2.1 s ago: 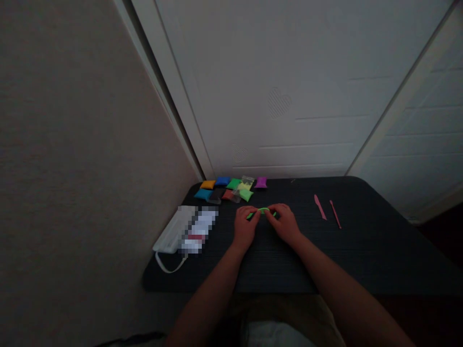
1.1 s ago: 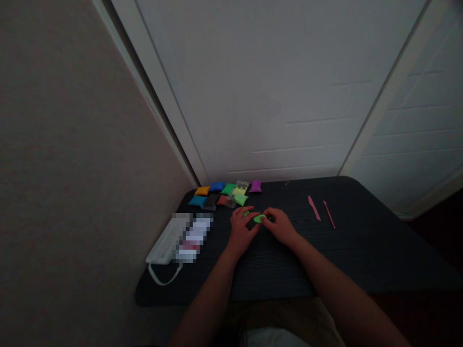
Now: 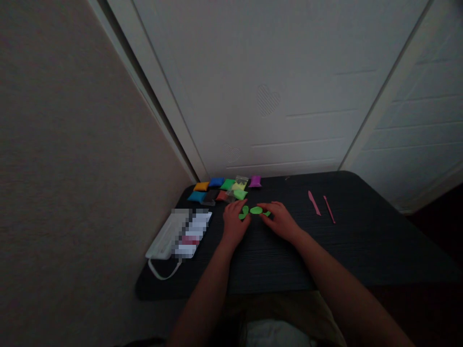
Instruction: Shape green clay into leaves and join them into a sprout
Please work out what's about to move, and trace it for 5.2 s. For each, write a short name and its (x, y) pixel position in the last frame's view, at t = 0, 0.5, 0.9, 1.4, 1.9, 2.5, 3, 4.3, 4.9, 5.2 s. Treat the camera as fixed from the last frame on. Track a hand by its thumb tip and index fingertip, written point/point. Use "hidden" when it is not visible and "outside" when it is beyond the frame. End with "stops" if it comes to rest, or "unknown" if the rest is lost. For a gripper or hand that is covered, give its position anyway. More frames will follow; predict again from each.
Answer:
left hand: (247, 213)/(247, 201) (245, 217)/(244, 213) (245, 212)/(242, 205) (245, 210)/(244, 206) (242, 215)/(238, 206) (242, 217)/(242, 211) (242, 216)/(241, 209) (251, 216)/(253, 213) (249, 213)/(251, 211) (254, 218)/(257, 213)
right hand: (263, 215)/(256, 206) (265, 212)/(261, 202) (267, 209)/(264, 199) (265, 214)/(260, 204) (264, 212)/(260, 203) (267, 208)/(263, 200) (267, 209)/(263, 200) (260, 215)/(256, 212) (257, 212)/(256, 207) (261, 218)/(258, 216)

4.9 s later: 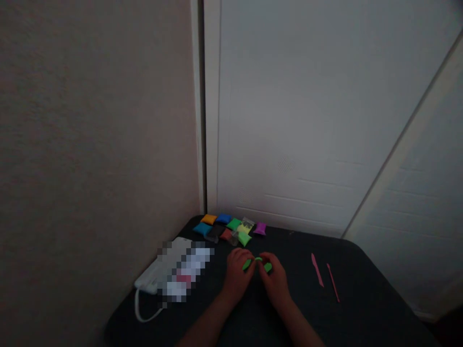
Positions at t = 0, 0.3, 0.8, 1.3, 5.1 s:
right hand: (263, 261)/(262, 255) (266, 269)/(263, 266) (267, 265)/(264, 262) (267, 266)/(264, 261) (271, 263)/(269, 263)

